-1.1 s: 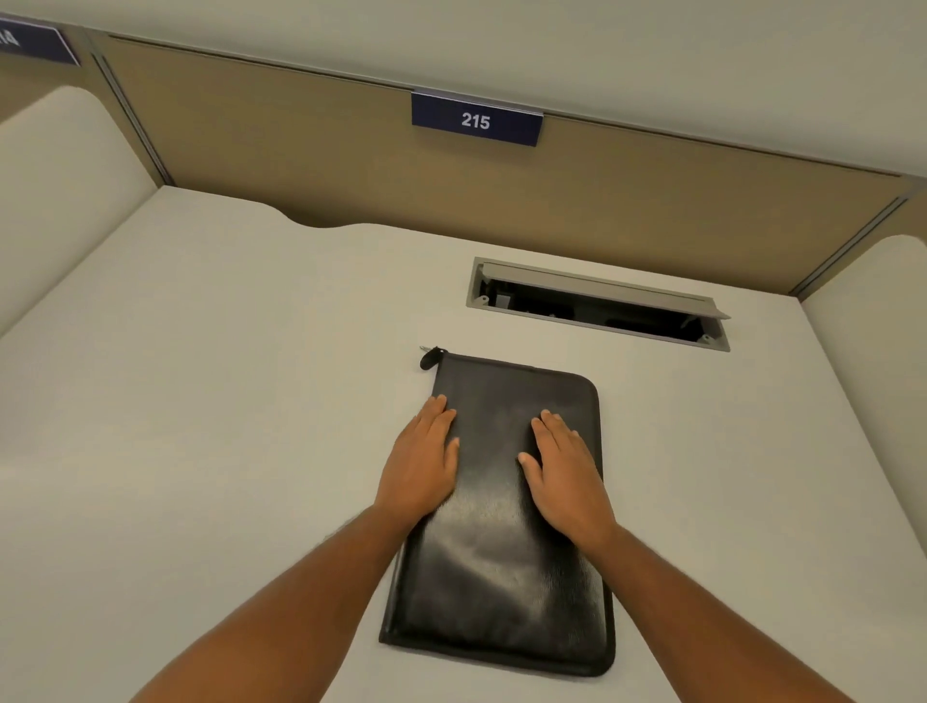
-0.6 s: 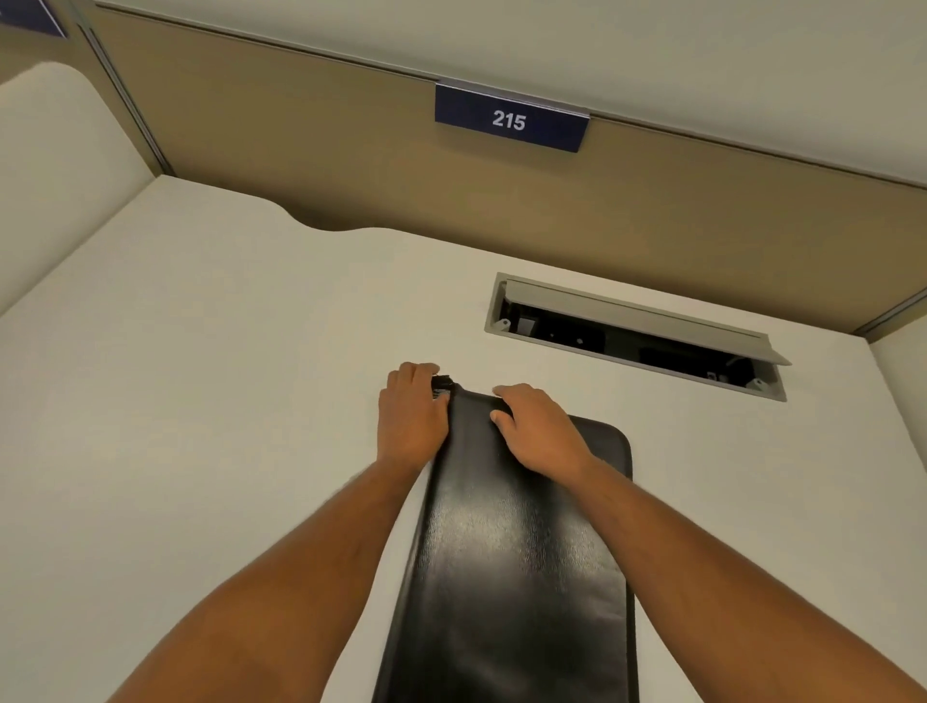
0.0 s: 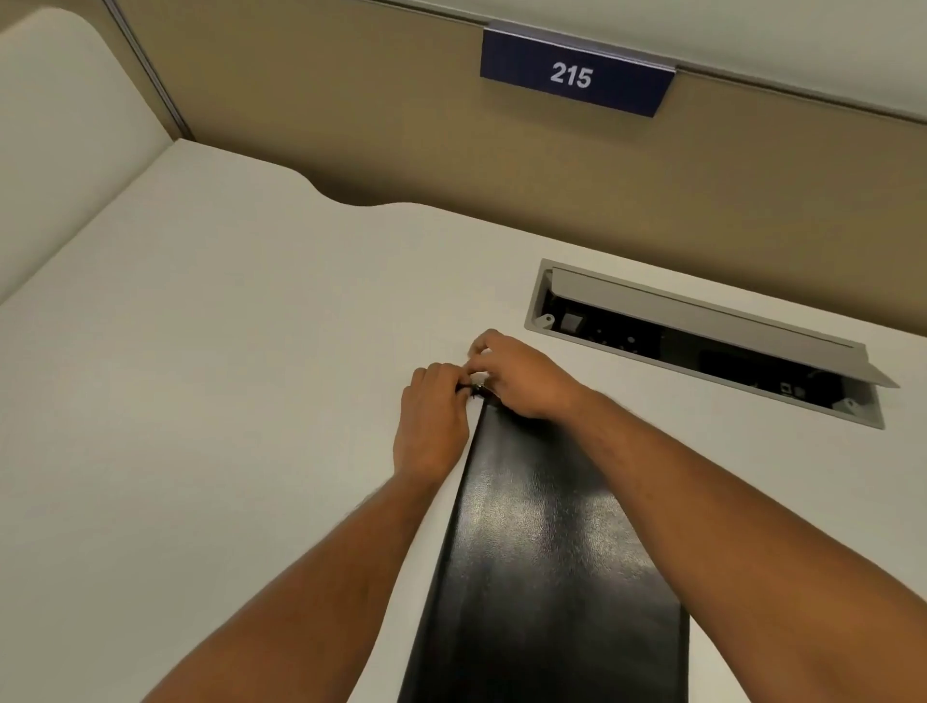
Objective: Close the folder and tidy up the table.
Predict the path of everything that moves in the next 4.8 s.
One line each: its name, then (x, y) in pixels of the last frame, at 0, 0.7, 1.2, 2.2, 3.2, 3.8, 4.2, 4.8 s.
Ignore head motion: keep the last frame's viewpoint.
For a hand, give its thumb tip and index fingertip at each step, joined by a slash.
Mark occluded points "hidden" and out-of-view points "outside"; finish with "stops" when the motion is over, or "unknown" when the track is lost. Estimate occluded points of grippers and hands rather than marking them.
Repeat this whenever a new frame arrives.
black leather zip folder: (558, 577) (554, 576) (555, 584) (545, 610) (551, 624) (566, 648) (569, 666) (572, 674)
left hand: (459, 390)/(465, 387) (458, 388)/(464, 385) (454, 387)/(462, 386) (447, 388)/(455, 386) (465, 616)/(465, 556) outside outside outside/(451, 701)
right hand: (489, 381)/(463, 376) (491, 385)/(483, 386) (583, 415)/(570, 421) (704, 681)/(694, 690) outside outside outside outside

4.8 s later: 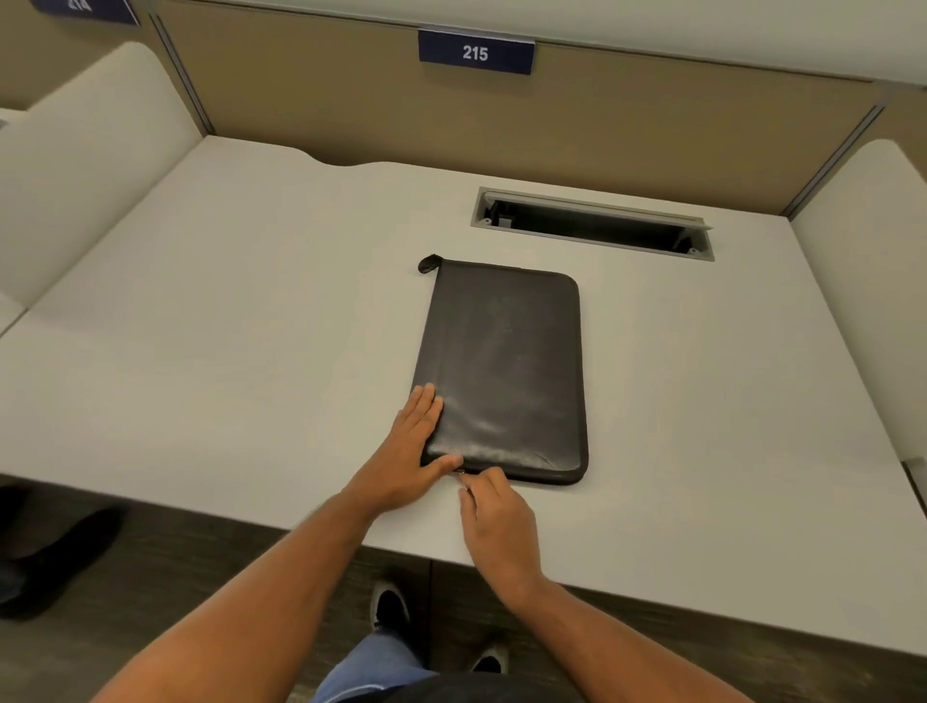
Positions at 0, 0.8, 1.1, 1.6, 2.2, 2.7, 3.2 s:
black leather zip folder: (507, 367) (503, 364) (504, 367) (507, 366) (499, 333) (498, 306) (500, 304)
left hand: (457, 454)/(438, 393) (425, 421)/(436, 396) (431, 423)/(435, 394) (451, 417)/(445, 390) (468, 371)/(454, 336) (471, 337)/(458, 308) (472, 336)/(458, 305)
right hand: (464, 491)/(463, 478) (430, 484)/(420, 473) (440, 465)/(437, 459) (508, 427)/(524, 406) (512, 383)/(541, 354) (510, 351)/(540, 323) (512, 346)/(540, 318)

